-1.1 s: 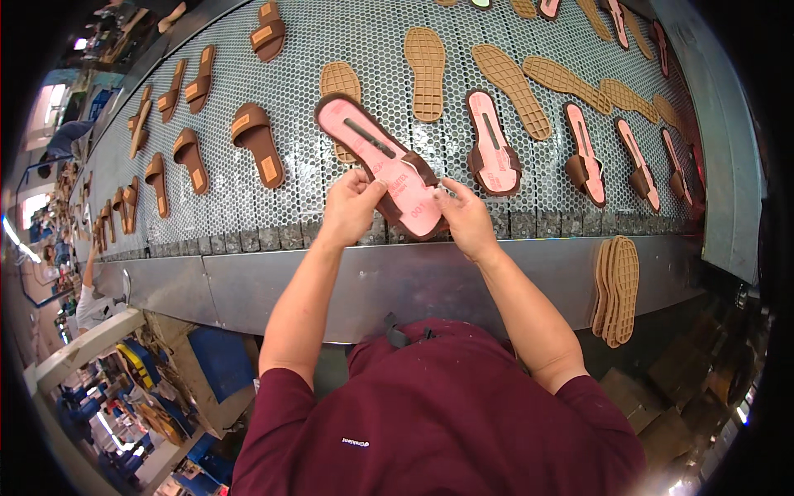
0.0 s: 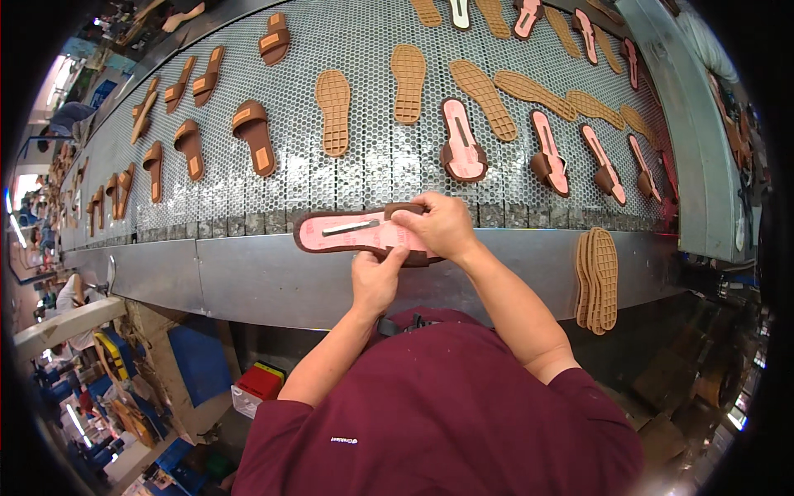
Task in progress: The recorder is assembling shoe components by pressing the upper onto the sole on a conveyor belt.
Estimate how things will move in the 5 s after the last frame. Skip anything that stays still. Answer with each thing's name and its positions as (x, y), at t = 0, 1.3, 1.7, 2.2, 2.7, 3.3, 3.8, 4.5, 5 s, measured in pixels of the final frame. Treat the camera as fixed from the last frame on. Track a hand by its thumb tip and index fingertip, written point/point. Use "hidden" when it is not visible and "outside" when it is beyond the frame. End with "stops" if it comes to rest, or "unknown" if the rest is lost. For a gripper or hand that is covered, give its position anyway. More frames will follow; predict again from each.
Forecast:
brown sandal upper with pink underside: (370, 233) (354, 268) (378, 253) (413, 252) (426, 250) (437, 252) (448, 257) (487, 238) (518, 237)
tan rubber sole: (334, 112) (348, 115) (418, 189) (428, 253) (433, 255) (444, 259) (452, 264) (506, 248) (545, 249)
left hand: (402, 245)/(401, 241) (345, 242)/(341, 235) (351, 226)/(355, 221) (405, 233)/(398, 212) (413, 228)/(410, 217) (422, 230)/(423, 222) (435, 242)/(431, 233) (453, 293)/(439, 290) (476, 297)/(468, 278)
right hand: (396, 218)/(410, 208) (343, 144)/(362, 120) (430, 213)/(415, 201) (434, 271)/(429, 265) (435, 272)/(430, 266) (444, 273)/(439, 269) (454, 280)/(453, 279) (533, 210)/(532, 209) (516, 244)/(528, 201)

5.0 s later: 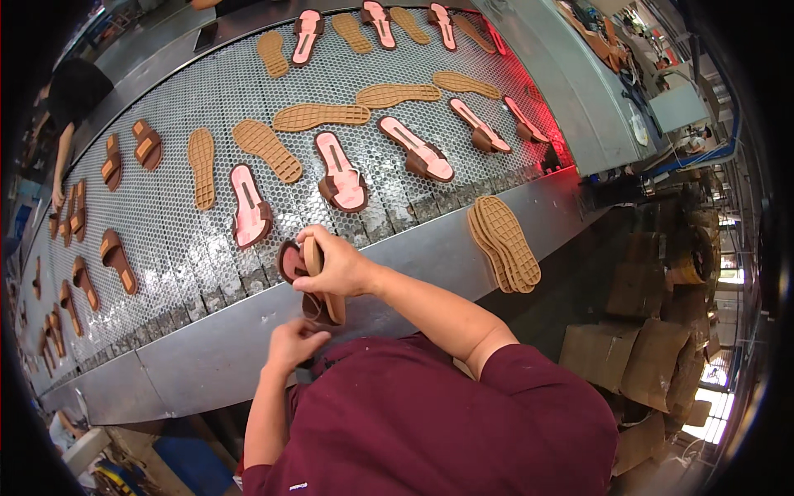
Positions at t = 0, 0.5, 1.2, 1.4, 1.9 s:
brown sandal upper with pink underside: (301, 278) (313, 305) (327, 308) (330, 304) (225, 291)
tan rubber sole: (324, 280) (328, 299) (334, 298) (336, 294) (235, 295)
left hand: (320, 340)/(309, 324) (313, 316)/(300, 270) (325, 306)/(317, 270) (334, 299)/(324, 276) (234, 316)/(219, 292)
right hand: (299, 287)/(301, 237) (320, 322)/(308, 268) (331, 312)/(315, 265) (331, 312)/(319, 261) (320, 256)/(315, 242)

